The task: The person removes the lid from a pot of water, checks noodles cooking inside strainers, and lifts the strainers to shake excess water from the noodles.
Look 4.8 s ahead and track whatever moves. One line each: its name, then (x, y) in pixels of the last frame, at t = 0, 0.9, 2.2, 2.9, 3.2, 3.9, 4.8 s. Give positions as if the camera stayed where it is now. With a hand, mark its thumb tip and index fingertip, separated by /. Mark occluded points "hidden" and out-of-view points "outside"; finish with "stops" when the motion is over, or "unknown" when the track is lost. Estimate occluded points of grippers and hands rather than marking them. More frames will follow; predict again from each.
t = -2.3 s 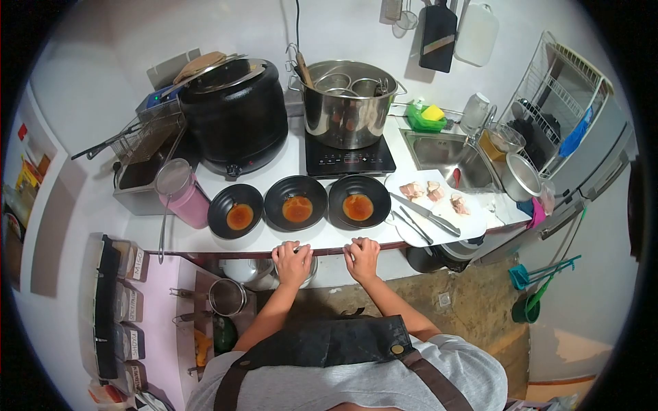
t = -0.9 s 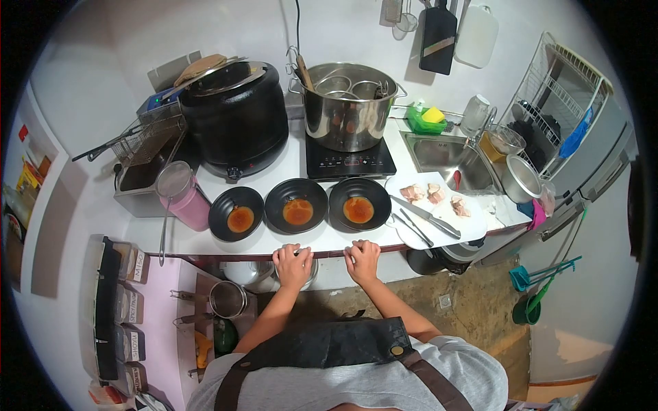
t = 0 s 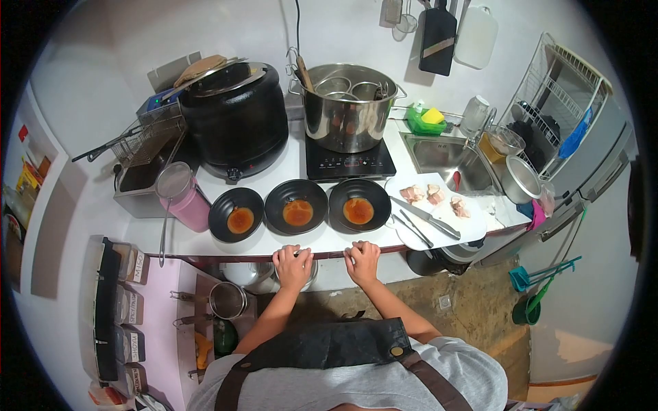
metal fork: (203, 194) (203, 194) (203, 194) (203, 194) (203, 194) (196, 169) (237, 79)
right hand: (346, 254)/(350, 253) (346, 254)/(351, 253) (349, 254)/(354, 250) (350, 254)/(354, 250) (350, 253)/(354, 249) (188, 172)/(195, 167) (256, 54)/(262, 53)

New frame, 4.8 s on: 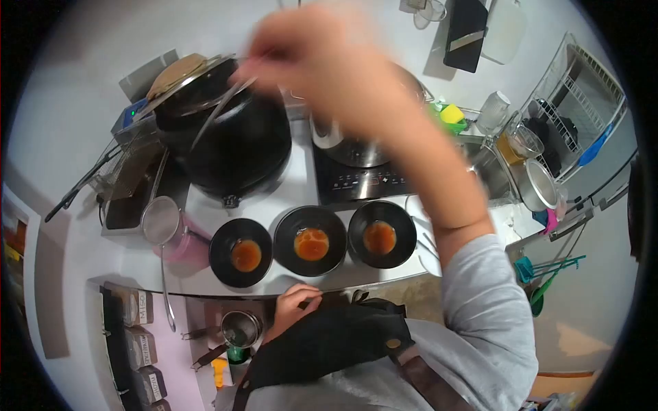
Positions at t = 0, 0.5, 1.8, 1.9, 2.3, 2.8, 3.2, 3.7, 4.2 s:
metal fork: (218, 109) (364, 70) (352, 69) (351, 69) (374, 45) (384, 56) (391, 65) (400, 77) (402, 77)
metal noodle strainer basket: (345, 84) (345, 84) (357, 68) (357, 68) (346, 83) (362, 73) stops
metal noodle strainer basket: (389, 94) (389, 94) (389, 94) (389, 94) (389, 94) (390, 94) (398, 93) (400, 87) (402, 83)
left hand: (320, 300)/(319, 294) (315, 54)/(284, 62) (357, 95)/(352, 85) (354, 93)/(350, 85) (308, 48)/(308, 50) (413, 109)/(403, 94) (402, 68)/(393, 65) (414, 107)/(399, 99) (414, 111)/(400, 103)
right hand: (244, 75)/(255, 69) (377, 59)/(379, 54) (365, 58)/(362, 59) (366, 58)/(363, 56) (390, 30)/(388, 30) (395, 79)/(397, 80) (400, 85)/(397, 79) (415, 71)/(413, 66) (415, 71)/(417, 67)

